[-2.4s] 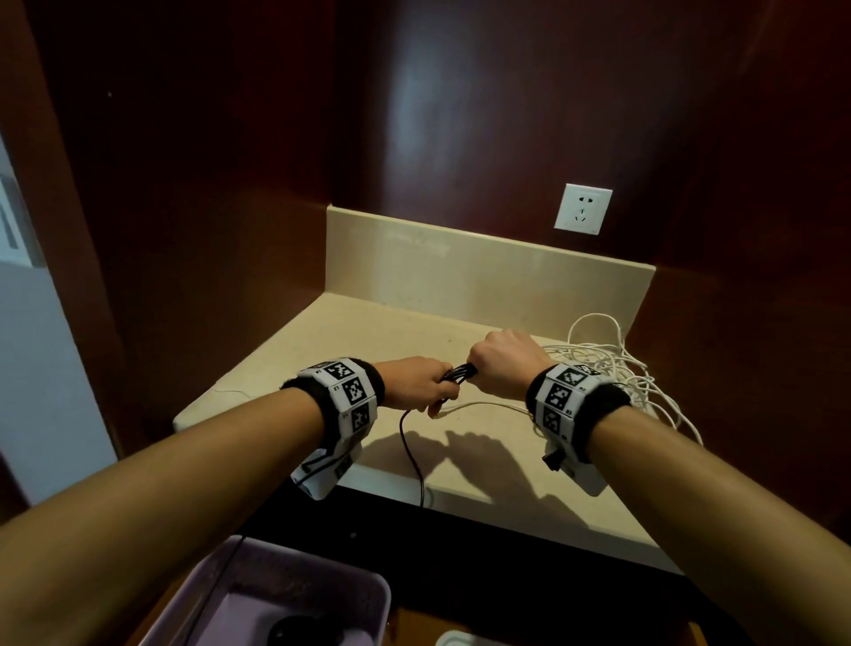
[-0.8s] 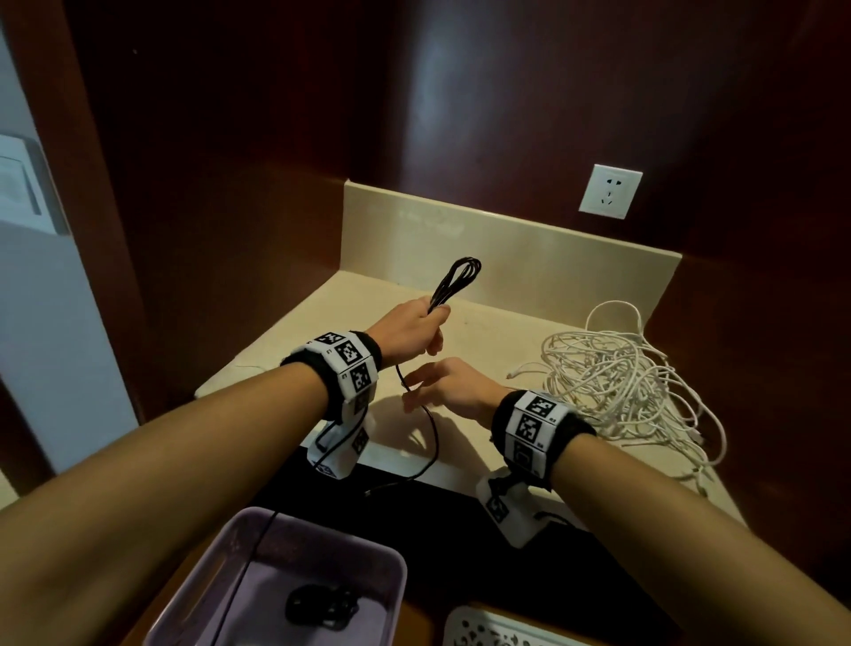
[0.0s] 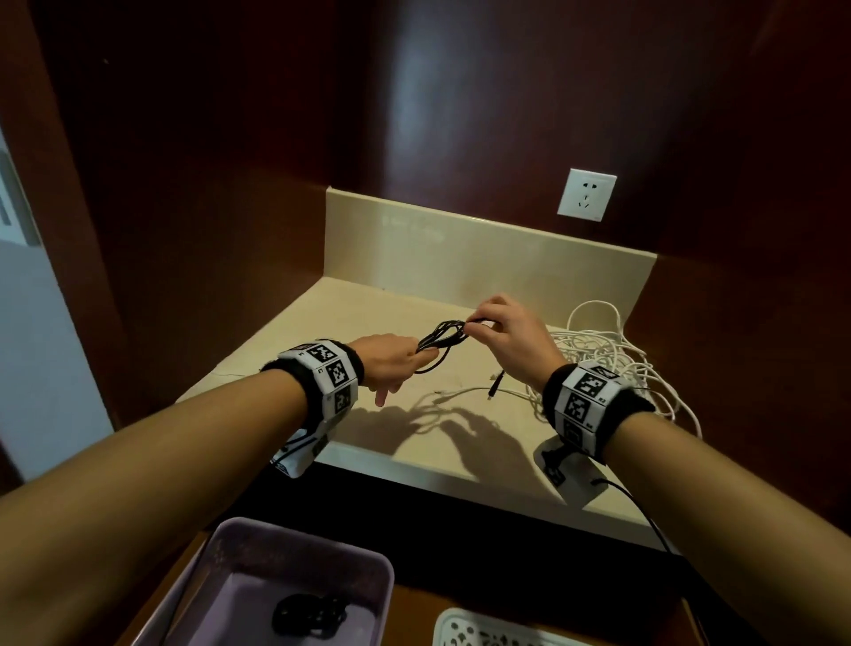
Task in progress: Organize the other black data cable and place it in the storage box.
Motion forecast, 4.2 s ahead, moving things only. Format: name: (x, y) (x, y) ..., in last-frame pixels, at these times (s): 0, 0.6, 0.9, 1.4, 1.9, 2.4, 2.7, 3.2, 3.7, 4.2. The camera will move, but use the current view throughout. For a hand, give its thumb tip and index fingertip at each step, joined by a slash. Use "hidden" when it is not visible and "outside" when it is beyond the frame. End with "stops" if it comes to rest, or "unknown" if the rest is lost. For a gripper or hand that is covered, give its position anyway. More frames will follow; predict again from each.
black data cable: (443, 336) (453, 340) (449, 349) (451, 303) (428, 333) (434, 348) (436, 358) (433, 347) (415, 313) (424, 353)
left hand: (437, 348)/(406, 374) (443, 328)/(416, 367) (442, 370)/(420, 374) (442, 302)/(421, 342) (412, 322)/(391, 345) (431, 357)/(398, 362) (434, 369)/(404, 368) (410, 343)/(392, 362) (392, 320)/(390, 340) (403, 352)/(404, 361)
right hand: (466, 322)/(463, 328) (462, 307)/(456, 316) (453, 308)/(447, 317) (447, 358)/(442, 379) (444, 342)/(443, 348) (445, 328)/(445, 335) (438, 325)/(440, 333) (449, 341)/(447, 356) (427, 358)/(419, 373) (430, 334)/(432, 340)

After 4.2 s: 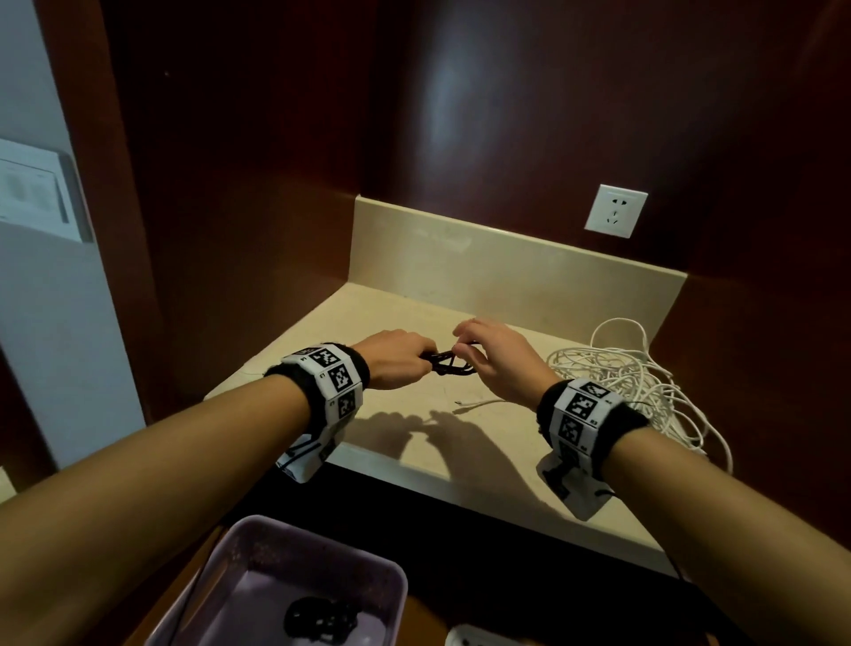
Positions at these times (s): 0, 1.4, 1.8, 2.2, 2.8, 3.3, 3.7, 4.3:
black data cable: (448, 362) (457, 336) (451, 327) (450, 329) (460, 336) (467, 342) (465, 338) (463, 337)
left hand: (427, 360)/(429, 369) (443, 336)/(437, 353) (432, 327)/(434, 318) (431, 328)/(440, 321) (440, 334)/(445, 327) (450, 342)/(453, 336) (446, 334)/(456, 327) (451, 340)/(457, 332)
right hand: (456, 344)/(457, 350) (469, 357)/(460, 360) (457, 360)/(462, 346) (472, 339)/(456, 339) (459, 347)/(457, 361) (463, 354)/(463, 365) (470, 349)/(472, 358) (474, 337)/(469, 346)

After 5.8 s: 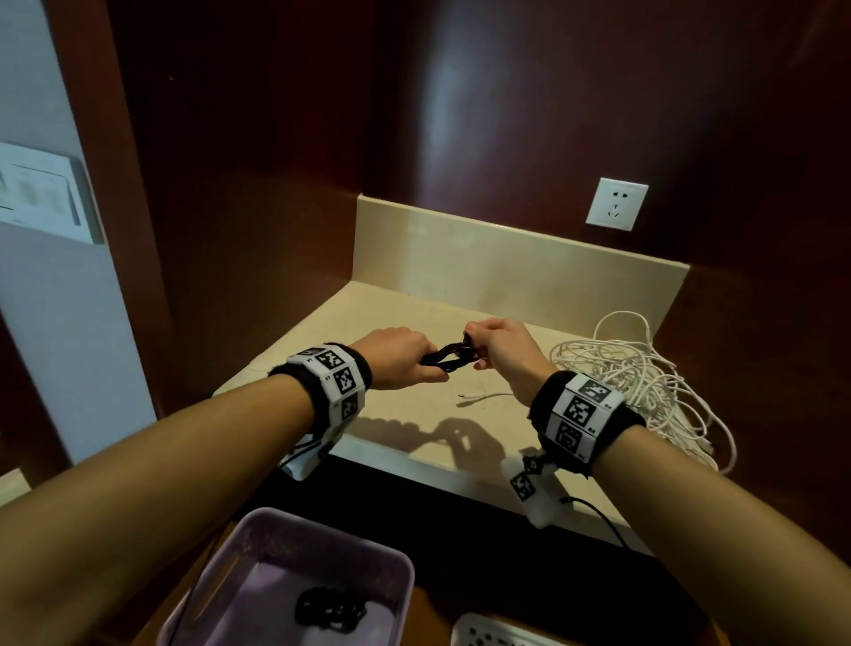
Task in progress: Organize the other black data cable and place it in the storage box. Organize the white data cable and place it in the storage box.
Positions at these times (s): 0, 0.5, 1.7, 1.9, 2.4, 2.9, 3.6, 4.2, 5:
black data cable: (451, 356) (456, 363) (416, 427) (404, 438) (375, 463) (333, 539) outside stops
left hand: (446, 371)/(428, 372) (452, 380)/(439, 381) (370, 425)/(382, 420) (350, 437)/(359, 437) (321, 471)/(331, 452) (300, 462)/(306, 433) (293, 438)/(305, 406) (385, 423)/(389, 396) (563, 400)/(554, 376)
right hand: (468, 328)/(465, 339) (460, 354)/(478, 346) (409, 424)/(404, 421) (359, 481)/(388, 445) (346, 500)/(369, 486) (318, 573)/(353, 552) (330, 525)/(346, 491) (443, 462)/(457, 443) (608, 445)/(617, 433)

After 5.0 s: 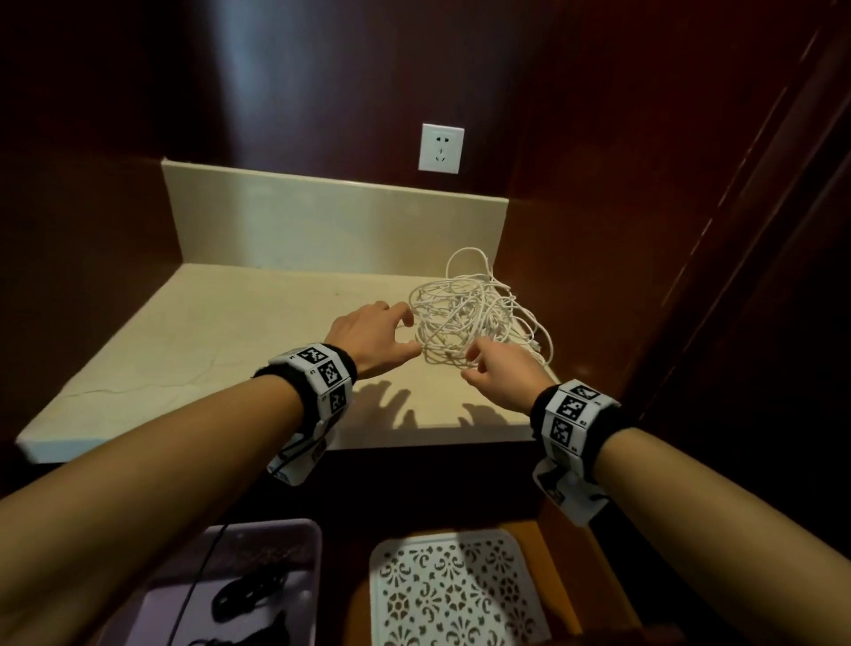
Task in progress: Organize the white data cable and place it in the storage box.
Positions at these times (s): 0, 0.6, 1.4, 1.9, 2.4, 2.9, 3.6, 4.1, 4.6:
white data cable: (465, 316) (414, 346) (382, 340) (388, 323) (389, 313) (397, 312) (390, 297) (380, 296) (398, 305)
left hand: (420, 340)/(410, 320) (381, 333)/(376, 315) (368, 334)/(361, 341) (376, 294)/(376, 316) (364, 300)/(359, 311) (375, 297)/(377, 300) (373, 292)/(378, 289) (313, 277)/(318, 278) (374, 289)/(374, 292)
right hand: (462, 367)/(469, 356) (429, 348)/(418, 335) (397, 335)/(392, 338) (393, 331)/(392, 333) (402, 313)/(411, 328) (406, 327)/(405, 333) (398, 297)/(398, 307) (437, 320)/(441, 337) (413, 309)/(427, 323)

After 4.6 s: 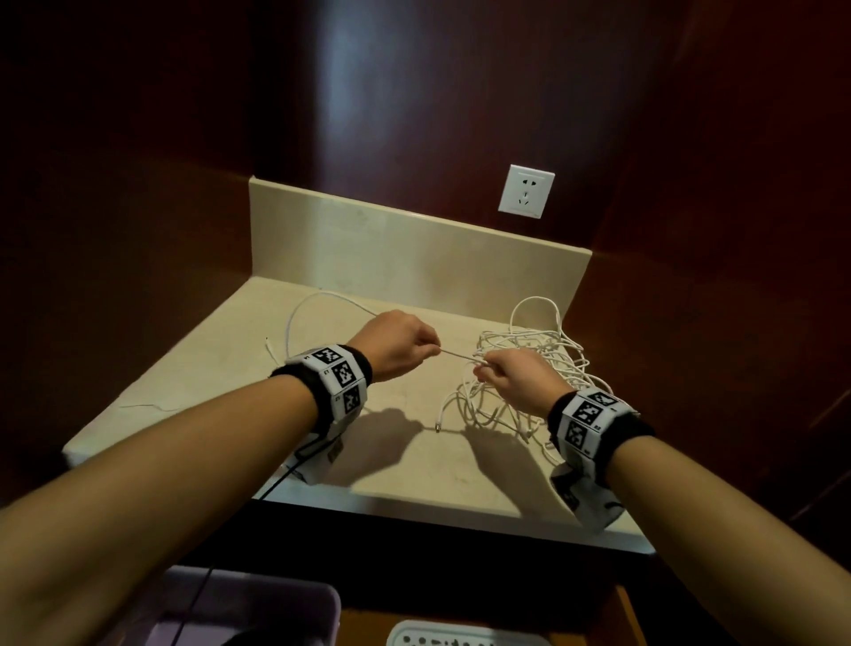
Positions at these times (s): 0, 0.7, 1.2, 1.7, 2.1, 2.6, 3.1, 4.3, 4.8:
white data cable: (457, 354) (444, 337) (423, 331) (449, 338) (438, 336) (450, 338) (444, 341) (456, 323) (455, 335)
left hand: (438, 341)/(436, 343) (419, 322)/(419, 330) (368, 325)/(378, 328) (429, 324)/(427, 324) (399, 330)/(406, 338) (424, 320)/(422, 326) (411, 327)/(419, 328) (434, 328)/(432, 322) (436, 314)/(433, 320)
right hand: (476, 367)/(489, 386) (459, 360)/(457, 366) (477, 357)/(480, 376) (464, 356)/(465, 369) (466, 348)/(466, 360) (467, 361)/(469, 368) (474, 353)/(477, 368) (484, 342)/(485, 352) (466, 359)/(462, 367)

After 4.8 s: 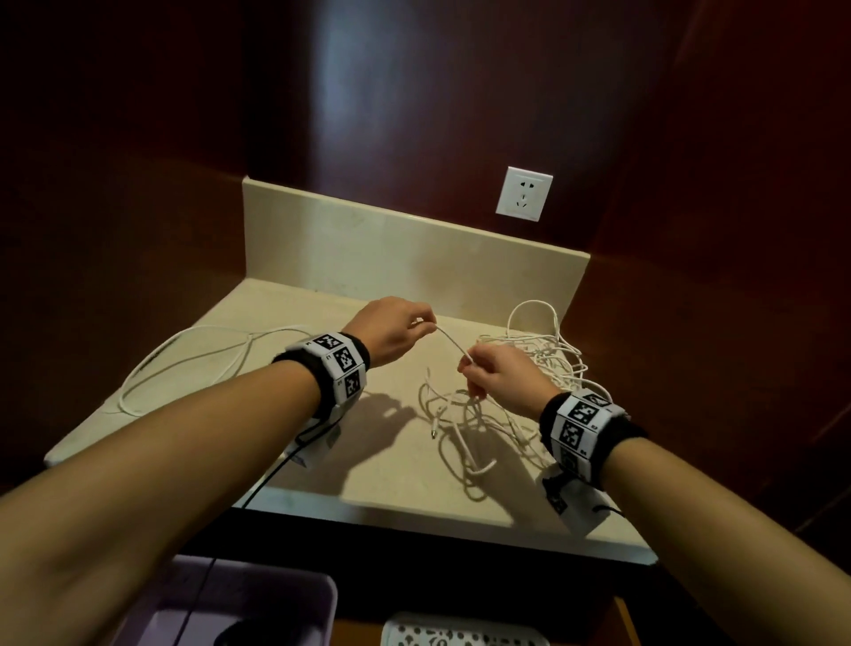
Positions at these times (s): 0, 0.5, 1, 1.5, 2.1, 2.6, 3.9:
white data cable: (452, 341) (437, 339) (444, 348) (438, 347) (429, 370) (435, 370) (449, 369)
left hand: (433, 319)/(430, 325) (408, 325)/(412, 324) (424, 326)/(422, 327) (425, 337)/(424, 334) (394, 351)/(412, 336) (407, 355)/(409, 357) (412, 360)/(418, 353)
right hand: (464, 365)/(459, 373) (462, 350)/(464, 362) (463, 379)/(460, 390) (459, 354)/(444, 354) (456, 389)/(441, 391) (455, 394)/(450, 399) (483, 387)/(473, 392)

